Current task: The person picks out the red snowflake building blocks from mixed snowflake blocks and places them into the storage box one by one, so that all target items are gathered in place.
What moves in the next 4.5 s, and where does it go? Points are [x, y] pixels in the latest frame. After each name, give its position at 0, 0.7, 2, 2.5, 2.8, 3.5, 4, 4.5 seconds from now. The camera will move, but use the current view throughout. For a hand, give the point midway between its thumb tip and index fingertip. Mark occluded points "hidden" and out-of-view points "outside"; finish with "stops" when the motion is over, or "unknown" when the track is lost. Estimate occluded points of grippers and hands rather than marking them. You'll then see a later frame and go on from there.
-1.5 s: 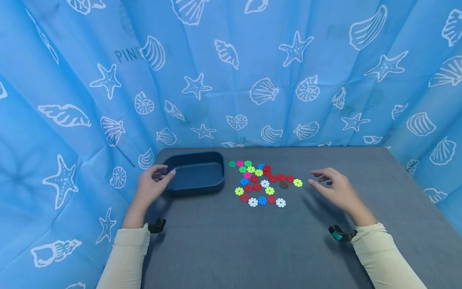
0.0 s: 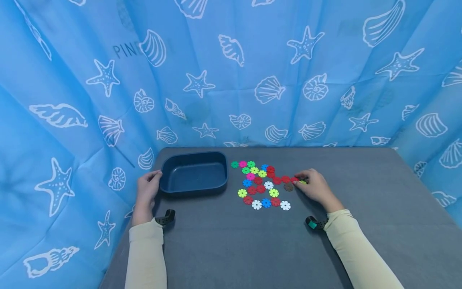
red snowflake block: [295, 180] [291, 175] [188, 183] stops
right hand: [299, 179] [295, 174] [238, 172] [256, 171] [274, 171] [290, 178] stops

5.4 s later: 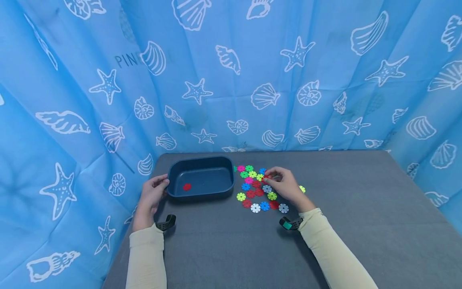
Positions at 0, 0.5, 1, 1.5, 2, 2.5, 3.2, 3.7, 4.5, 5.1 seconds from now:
red snowflake block: [266, 177] [242, 179] [233, 179] [190, 176] stops
red snowflake block: [275, 184] [275, 184] [275, 184] [275, 184] [275, 184] [275, 184] [275, 183] [276, 180] [249, 173] [198, 184]
right hand: [269, 178] [246, 178] [235, 178] [242, 176] [268, 175] [281, 181] [280, 183] [279, 182] [250, 174] [239, 175]

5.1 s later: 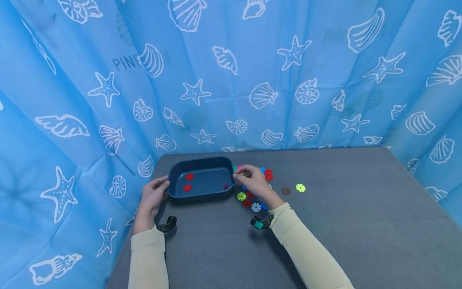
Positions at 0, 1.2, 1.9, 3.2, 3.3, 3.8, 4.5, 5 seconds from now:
red snowflake block: [269, 177] [269, 177] [270, 175] [270, 177] [270, 176] [272, 175] [248, 173] [234, 178]
right hand: [239, 175] [273, 171] [272, 174] [272, 176] [272, 176] [274, 175] [252, 172] [240, 173]

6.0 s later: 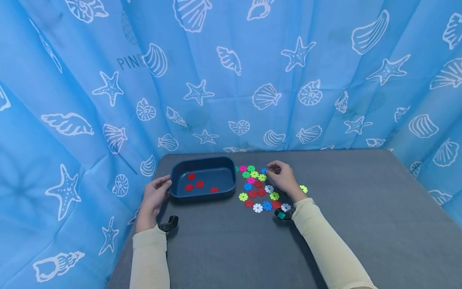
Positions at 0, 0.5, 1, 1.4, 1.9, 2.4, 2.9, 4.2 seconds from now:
red snowflake block: [269, 173] [269, 173] [269, 172] [270, 172] [271, 172] [270, 171] [255, 170] [206, 189]
right hand: [272, 169] [274, 172] [274, 172] [274, 173] [274, 173] [273, 171] [259, 168] [252, 173]

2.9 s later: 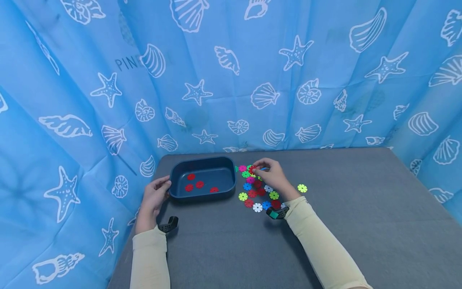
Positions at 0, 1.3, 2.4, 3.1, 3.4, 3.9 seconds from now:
red snowflake block: [254, 169] [206, 189] stops
red snowflake block: [258, 184] hidden [258, 183] [259, 181] [258, 179] [245, 175]
right hand: [258, 168] [252, 172] [260, 183] [260, 183] [260, 179] [249, 175]

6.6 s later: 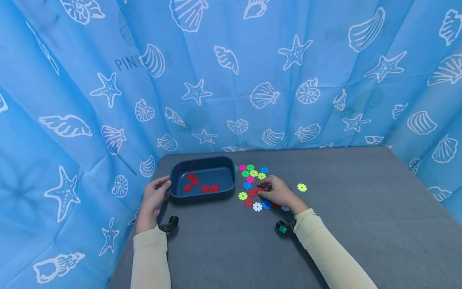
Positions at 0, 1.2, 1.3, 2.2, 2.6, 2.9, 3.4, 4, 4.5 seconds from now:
red snowflake block: [261, 190] [260, 191] [260, 190] [242, 179] [234, 181] [231, 182] [225, 184] stops
right hand: [263, 190] [263, 189] [263, 188] [246, 177] [239, 177] [239, 177] [252, 175] [275, 194] [278, 202]

